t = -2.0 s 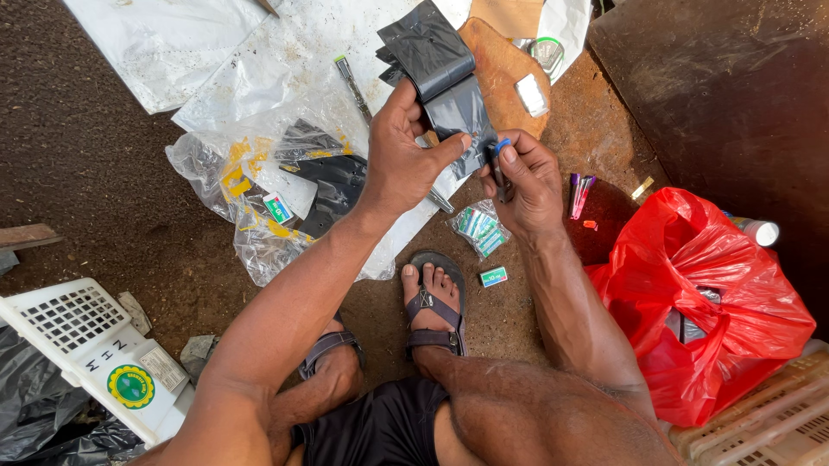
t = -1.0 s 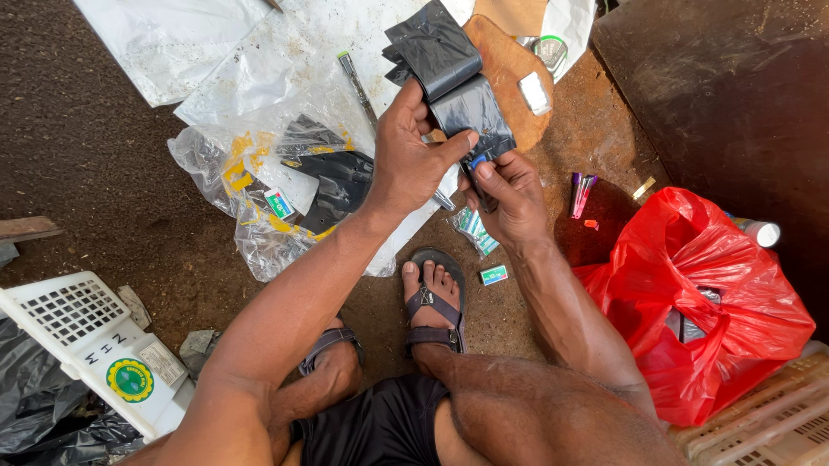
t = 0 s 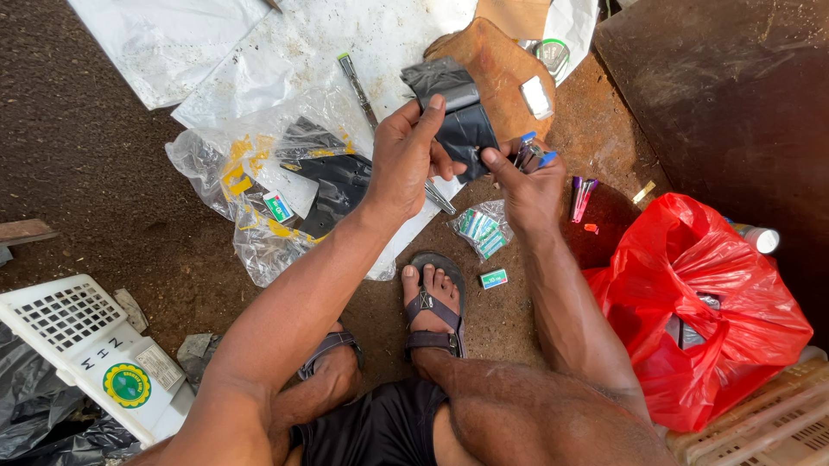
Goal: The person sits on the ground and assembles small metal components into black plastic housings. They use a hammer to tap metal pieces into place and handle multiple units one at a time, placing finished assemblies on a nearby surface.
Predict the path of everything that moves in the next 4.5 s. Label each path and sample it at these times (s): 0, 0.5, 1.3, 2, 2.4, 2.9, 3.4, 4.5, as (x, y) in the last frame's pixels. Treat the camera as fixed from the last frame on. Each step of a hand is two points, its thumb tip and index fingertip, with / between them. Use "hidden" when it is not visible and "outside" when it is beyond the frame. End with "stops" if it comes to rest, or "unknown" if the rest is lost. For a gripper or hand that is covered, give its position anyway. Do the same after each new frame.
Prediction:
small blue and metal stapler: (532, 153) (533, 152) (492, 178) (505, 176) (506, 174) (504, 181) (484, 189) (528, 164)
folded black plastic bags: (456, 114) (452, 103) (453, 90) (456, 99) (457, 98) (456, 97) (457, 96) (455, 134)
left hand: (437, 103)/(458, 113) (470, 140)/(454, 85) (473, 142)/(461, 93) (473, 146)/(463, 97) (476, 147)/(463, 99) (473, 145)/(462, 92) (476, 144)/(463, 98) (450, 135)/(466, 141)
right hand: (485, 154)/(496, 157) (526, 161)/(507, 140) (498, 167)/(481, 155) (516, 164)/(495, 154) (517, 164)/(500, 154) (514, 170)/(496, 160) (490, 180)/(475, 168) (499, 158)/(503, 144)

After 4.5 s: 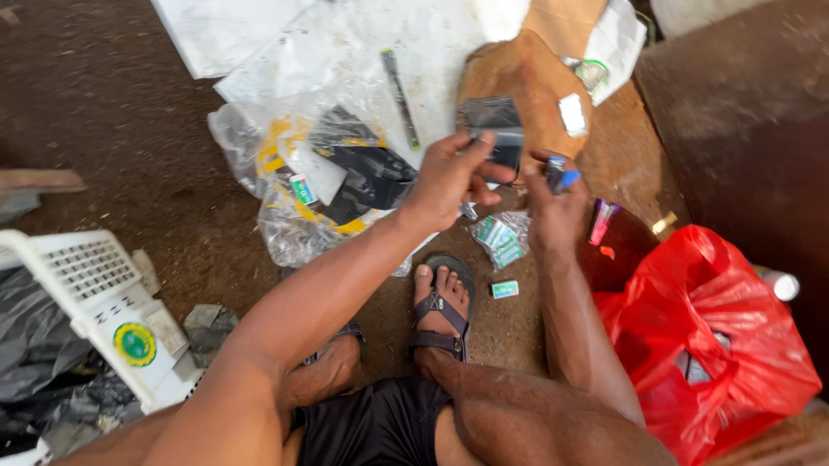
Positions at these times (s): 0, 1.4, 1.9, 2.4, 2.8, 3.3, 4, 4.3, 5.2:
small blue and metal stapler: (560, 175) (521, 82) (501, 39) (453, 103) (438, 176) (461, 185) (539, 179) (571, 172) (552, 169)
folded black plastic bags: (492, 136) (445, 77) (399, 13) hidden hidden hidden hidden outside outside
folded black plastic bags: hidden hidden hidden (369, 155) (378, 180) (398, 172) (479, 132) (530, 149) (561, 64)
left hand: (487, 136)/(501, 144) (411, 62)/(453, 67) (404, 24)/(405, 18) outside (371, 175)/(372, 167) (383, 180)/(382, 176) (448, 88)/(444, 65) (512, 148)/(524, 125) (543, 135)/(569, 70)
right hand: (531, 165)/(536, 152) (500, 74)/(488, 65) (472, 37)/(476, 4) (430, 111)/(434, 102) (420, 187)/(426, 160) (437, 194)/(437, 190) (503, 171)/(507, 169) (534, 161)/(541, 152) (563, 169)/(553, 149)

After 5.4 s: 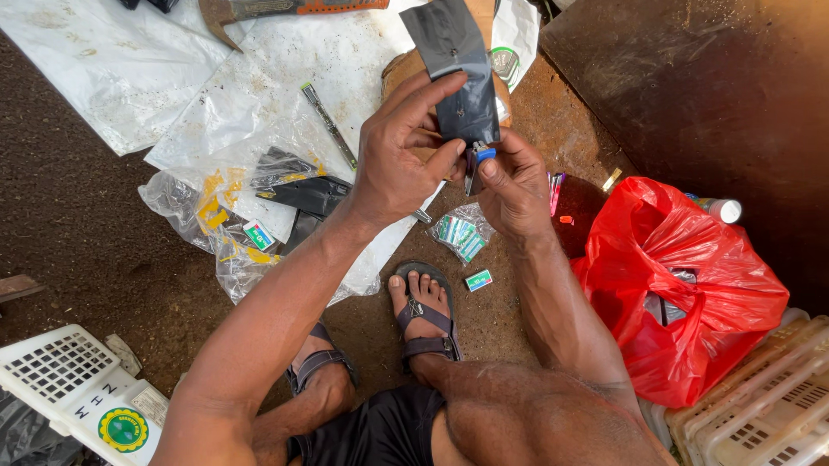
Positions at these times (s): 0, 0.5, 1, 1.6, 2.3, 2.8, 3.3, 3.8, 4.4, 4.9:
small blue and metal stapler: (477, 163) (484, 157) (493, 156) (504, 152) (477, 163) (447, 169) (391, 208) (351, 204) (381, 192) (448, 179)
folded black plastic bags: (455, 71) (464, 75) (464, 79) (469, 81) (469, 82) (421, 88) hidden hidden hidden hidden
folded black plastic bags: hidden hidden hidden hidden hidden hidden (317, 203) (317, 200) (326, 197) (408, 130)
left hand: (459, 143)/(463, 78) (465, 145)/(471, 83) (464, 151)/(465, 83) (466, 155)/(470, 88) (458, 131)/(467, 82) (411, 117)/(415, 85) unknown
right hand: (485, 164)/(473, 139) (489, 160)/(477, 138) (501, 156)/(486, 138) (508, 149)/(496, 133) (485, 163)/(472, 141) (442, 176)/(437, 156) (374, 214)/(376, 204) (342, 213)/(345, 190) (363, 205)/(361, 196) (429, 181)/(433, 162)

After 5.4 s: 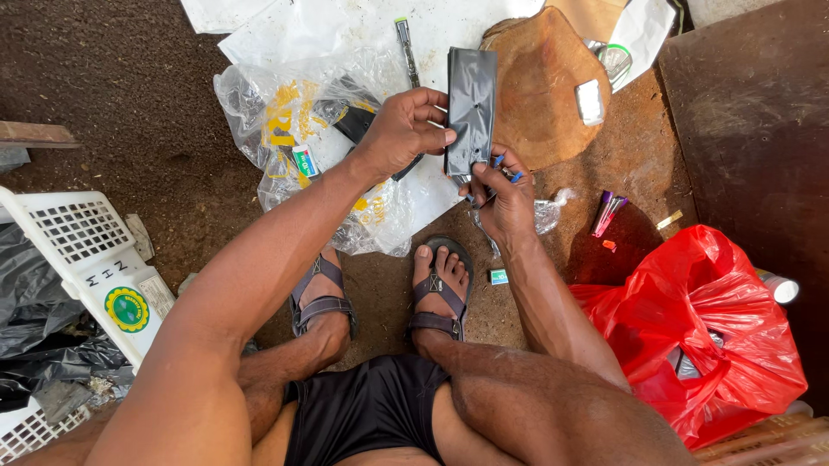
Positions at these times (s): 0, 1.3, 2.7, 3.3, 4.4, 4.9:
small blue and metal stapler: (503, 171) (449, 201) stops
folded black plastic bags: (470, 111) (514, 152) (514, 199) (540, 213) stops
stack of black plastic bags: (363, 129) (363, 129) (363, 129) (363, 129) (402, 112) (482, 122)
left hand: (453, 134)/(455, 107) (494, 166)/(479, 164) (346, 152)/(347, 145) (347, 190)/(327, 170) (413, 116)/(411, 101) (468, 97)/(468, 92)
right hand: (475, 168)/(477, 153) (512, 176)/(515, 170) (526, 215)/(541, 195) (408, 207)/(414, 190) (438, 169)/(425, 154) (489, 168)/(472, 171)

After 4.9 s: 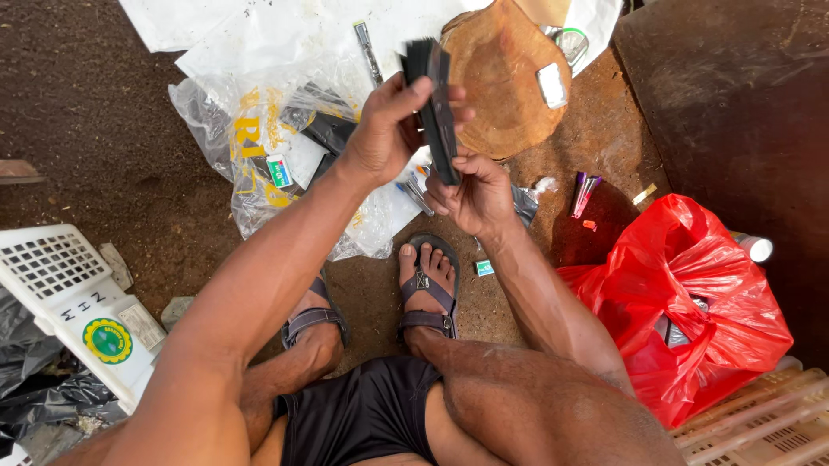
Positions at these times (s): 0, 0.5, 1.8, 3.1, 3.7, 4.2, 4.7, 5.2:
stack of black plastic bags: (434, 110) (445, 113) (414, 129) (463, 116) (466, 113) (467, 113) (462, 112) (446, 115)
left hand: (428, 88)/(430, 84) (451, 76)/(417, 86) (418, 105)/(440, 95) (460, 129)/(460, 133) (465, 133)/(461, 133) (468, 140)/(461, 128) (461, 140)/(458, 124) (442, 132)/(442, 112)
right hand: (460, 158)/(444, 163) (476, 149)/(452, 139) (448, 184)/(456, 153) (460, 168)/(470, 148) (474, 156)/(475, 150) (477, 152)/(475, 154) (467, 155)/(479, 142) (518, 119)/(519, 124)

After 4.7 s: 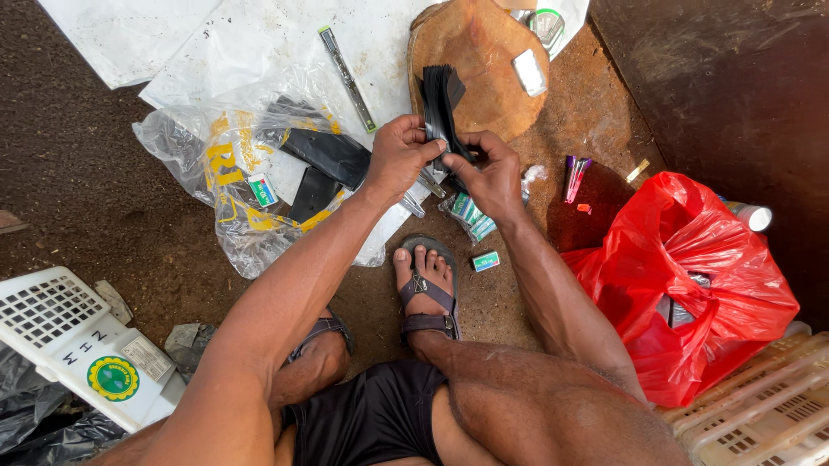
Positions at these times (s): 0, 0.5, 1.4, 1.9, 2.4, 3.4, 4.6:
stack of black plastic bags: (442, 114) (425, 117) (435, 112) (430, 112) (427, 110) (435, 116) (418, 98)
flat black plastic bag strip: hidden (471, 97) (483, 39) stops
left hand: (442, 144)/(438, 126) (423, 137)/(421, 116) (437, 132)/(438, 129) (437, 127)/(441, 131) (437, 127)/(438, 129) (433, 130)/(433, 133) (404, 116)/(408, 109)
right hand: (450, 159)/(460, 145) (497, 117)/(499, 122) (449, 133)/(449, 120) (448, 140)/(449, 128) (447, 137)/(447, 127) (474, 125)/(471, 127) (470, 122)/(473, 93)

